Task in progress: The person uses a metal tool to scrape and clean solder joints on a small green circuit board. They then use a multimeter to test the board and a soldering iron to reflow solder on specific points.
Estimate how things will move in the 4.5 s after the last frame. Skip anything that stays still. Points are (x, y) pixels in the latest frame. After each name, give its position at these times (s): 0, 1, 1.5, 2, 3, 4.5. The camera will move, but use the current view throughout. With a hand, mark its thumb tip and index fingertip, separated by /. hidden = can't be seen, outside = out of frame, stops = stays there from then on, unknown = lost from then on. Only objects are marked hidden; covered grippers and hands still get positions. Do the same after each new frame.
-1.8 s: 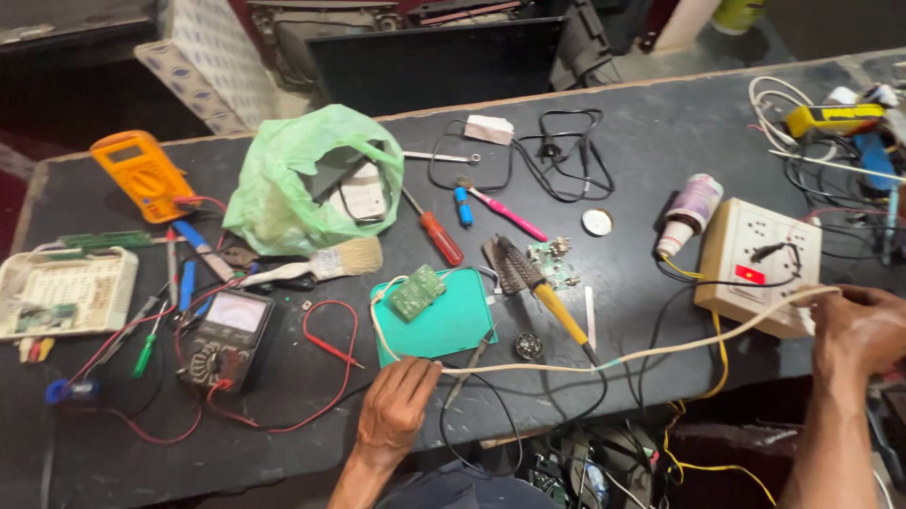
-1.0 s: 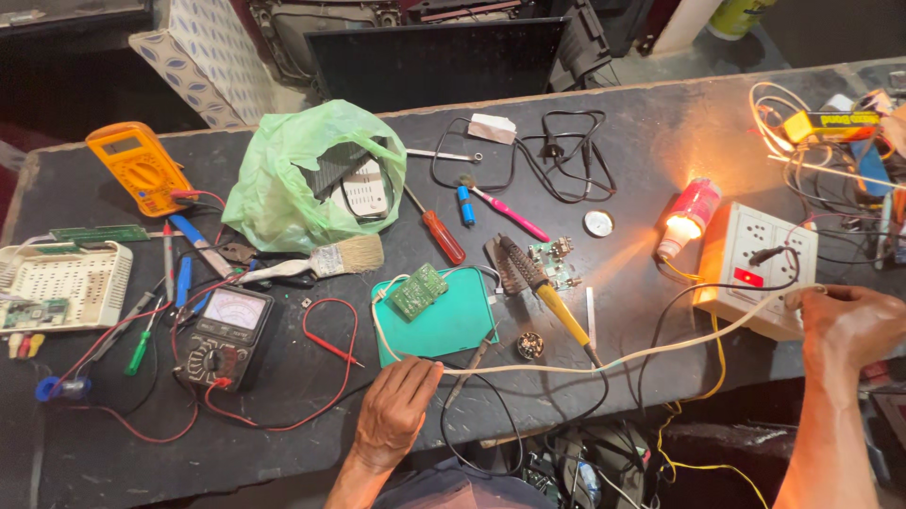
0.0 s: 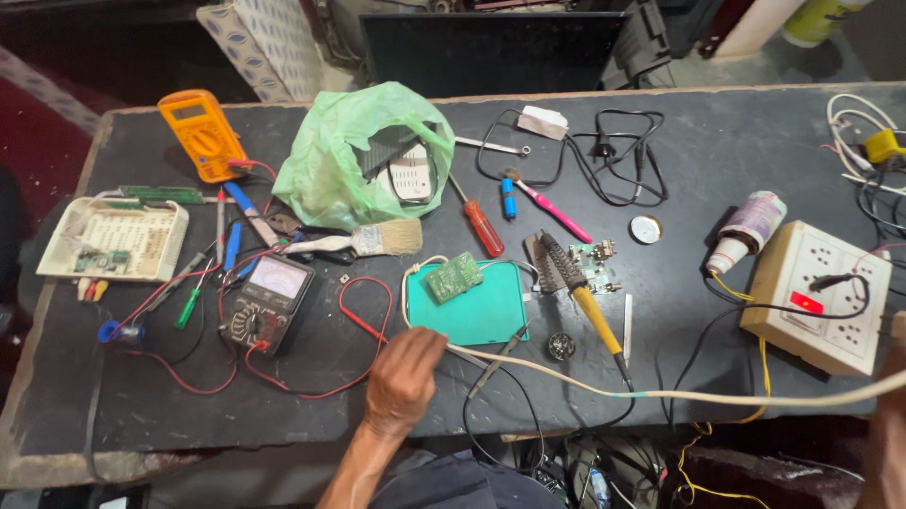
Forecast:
white power cord with plug: (640, 394) (76, 356) (119, 220) stops
small green circuit board: (452, 277) (393, 274) stops
red multimeter probe: (362, 324) (362, 324) (362, 324) (354, 328) (425, 313) (344, 313)
black analog multimeter: (268, 304) (268, 304) (268, 304) (263, 304) (238, 284) (238, 284)
left hand: (424, 362)/(440, 336) (81, 238)/(83, 201) (236, 368)/(248, 343) (224, 303)/(217, 270) (216, 270)/(221, 256) (296, 316)/(279, 293)
right hand: (872, 352)/(863, 354) (241, 422)/(195, 377) (398, 352)/(401, 338) (358, 342)/(354, 331) (398, 300)/(379, 299) (415, 337)/(401, 348)

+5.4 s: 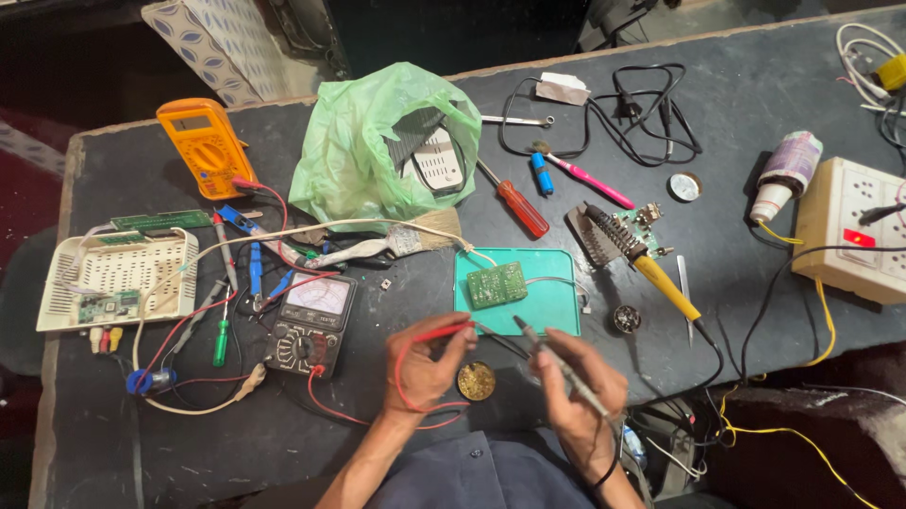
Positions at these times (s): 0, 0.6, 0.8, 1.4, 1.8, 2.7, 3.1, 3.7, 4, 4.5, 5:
red multimeter probe: (443, 331) (450, 339) (445, 330) (437, 321) (439, 379) (461, 348) (459, 348) (459, 339) (461, 338) (459, 347) (451, 309)
gray and black multimeter probe: (561, 366) (532, 367) (541, 363) (552, 353) (472, 361) (493, 355) (482, 352) (482, 350) (485, 349) (494, 353) (524, 333)
black analog multimeter: (310, 322) (310, 322) (310, 322) (310, 322) (310, 322) (335, 314) (332, 312) (331, 311) (327, 311) stops
left hand: (467, 332)/(468, 316) (471, 335)/(475, 324) (464, 328)/(466, 315) (458, 316)/(456, 309) (459, 376)/(457, 359) (344, 352)/(331, 333) (348, 339)/(324, 335) (345, 346)/(322, 330) (343, 347)/(326, 328) (483, 354)/(476, 337) (460, 317)/(459, 302)
right hand: (545, 355)/(550, 341) (523, 363)/(522, 347) (531, 357)/(532, 341) (537, 344)/(535, 330) (482, 377)/(465, 355) (494, 356)/(488, 342) (496, 356)/(485, 341) (494, 352)/(488, 336) (496, 355)/(488, 339) (497, 355)/(490, 337) (524, 328)/(518, 310)

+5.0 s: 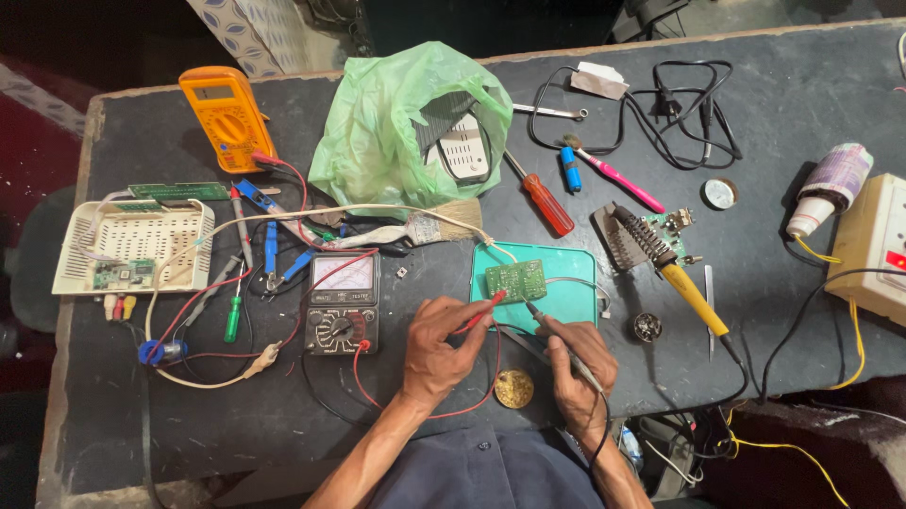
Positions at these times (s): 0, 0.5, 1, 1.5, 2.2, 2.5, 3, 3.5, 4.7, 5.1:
left hand: (489, 321)/(488, 305) (484, 317)/(484, 301) (476, 315)/(478, 300) stops

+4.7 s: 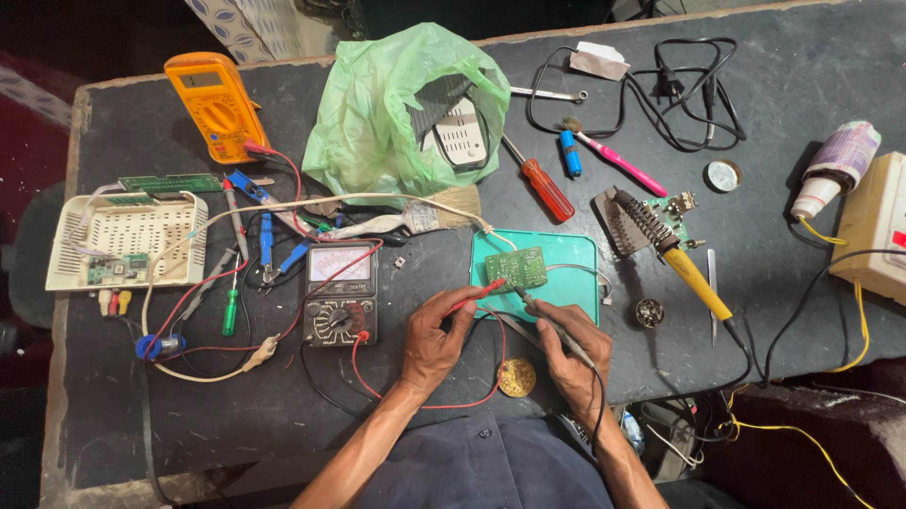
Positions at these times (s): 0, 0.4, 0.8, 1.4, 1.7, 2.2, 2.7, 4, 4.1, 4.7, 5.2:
red multimeter probe: (478, 294) (479, 294) (478, 295) (478, 295) (472, 296) (439, 315) (439, 315) hidden hidden hidden hidden
gray and black multimeter probe: (563, 332) (563, 333) (564, 333) (564, 334) (565, 335) (565, 341) (583, 346) (559, 345) stops
yellow-handled soldering iron: (697, 281) (697, 281) (697, 281) (697, 281) (697, 281) (697, 281) (697, 281) (715, 293) (714, 294) (694, 442) (664, 439)
left hand: (474, 304)/(477, 291) (474, 304)/(477, 291) (471, 304)/(476, 292) (470, 305)/(475, 293) (468, 304)/(473, 292) (406, 337)/(402, 297) (334, 333)/(349, 318) (506, 315)/(498, 252) (505, 316)/(497, 254) (500, 339)/(489, 279) (497, 335)/(486, 277)
right hand: (541, 321)/(538, 301) (542, 322)/(539, 302) (542, 322)/(540, 302) (543, 324)/(541, 306) (546, 323)/(542, 304) (556, 332)/(558, 313) (570, 331)/(572, 317) (729, 306)/(722, 290) (739, 304)/(729, 290) (712, 428)/(699, 424) (671, 424)/(665, 421)

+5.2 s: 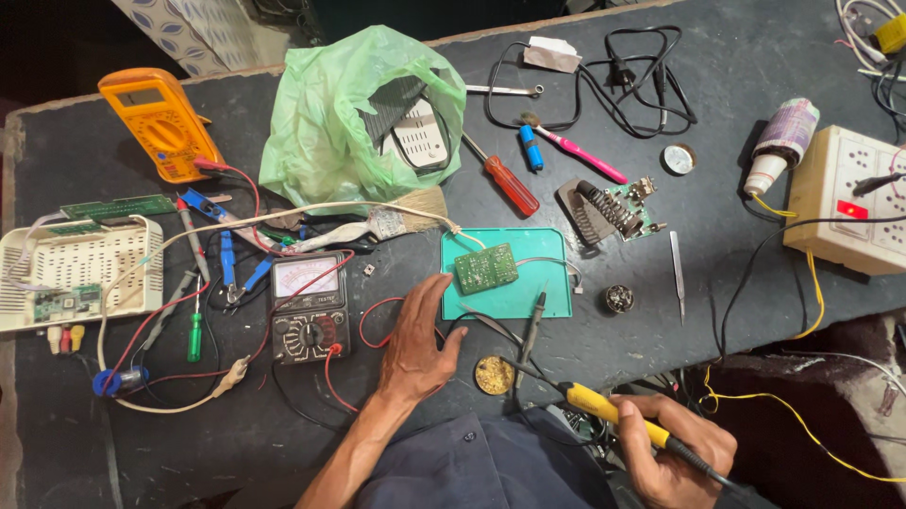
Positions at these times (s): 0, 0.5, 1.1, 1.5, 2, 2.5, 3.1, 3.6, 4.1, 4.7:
yellow-handled soldering iron: (614, 413) (622, 365) (566, 348) (564, 343) (563, 339) (556, 311) (557, 295) (534, 272) (543, 270) (552, 265)
left hand: (461, 331)/(445, 275) (469, 301)/(452, 249) (466, 290)/(457, 244) stops
right hand: (628, 400)/(623, 398) (674, 373)/(640, 361) (569, 353)/(575, 340) (567, 349)/(574, 337) (568, 346)/(574, 334) (565, 326)/(567, 311) (562, 308)/(566, 290) (537, 278)/(548, 261) (548, 275)/(555, 263) (553, 271)/(563, 258)

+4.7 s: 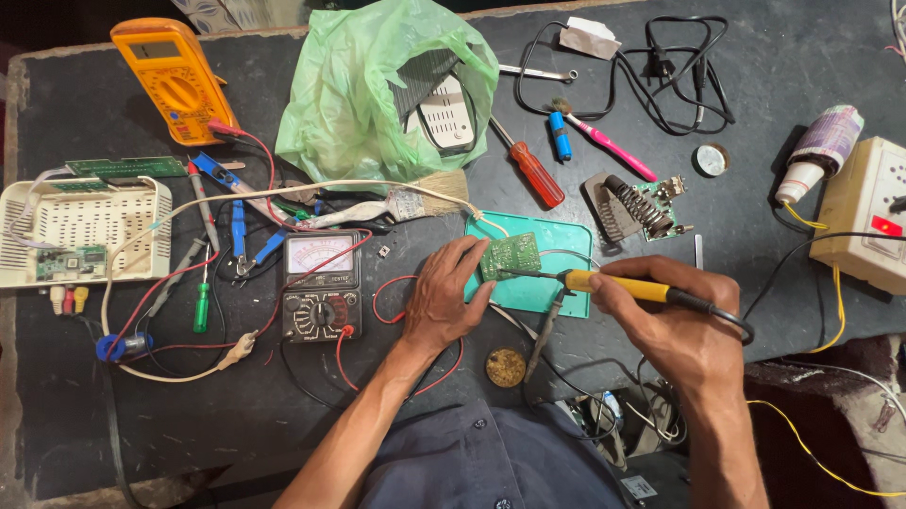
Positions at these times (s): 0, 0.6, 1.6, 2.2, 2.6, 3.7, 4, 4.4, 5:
yellow-handled soldering iron: (616, 286) (612, 278) (626, 281) (626, 288) (625, 290) (632, 297) (898, 354) outside outside
straight metal tweezers: (698, 252) (698, 252) (698, 252) (698, 252) (698, 252) (698, 252) (698, 252) (698, 252) (887, 373)
right hand: (596, 282)/(606, 269) (593, 270)/(602, 258) (612, 274)/(614, 265) (612, 281)/(614, 271) (609, 284)/(613, 274) (623, 288)/(626, 278) (893, 332)/(891, 327) outside outside

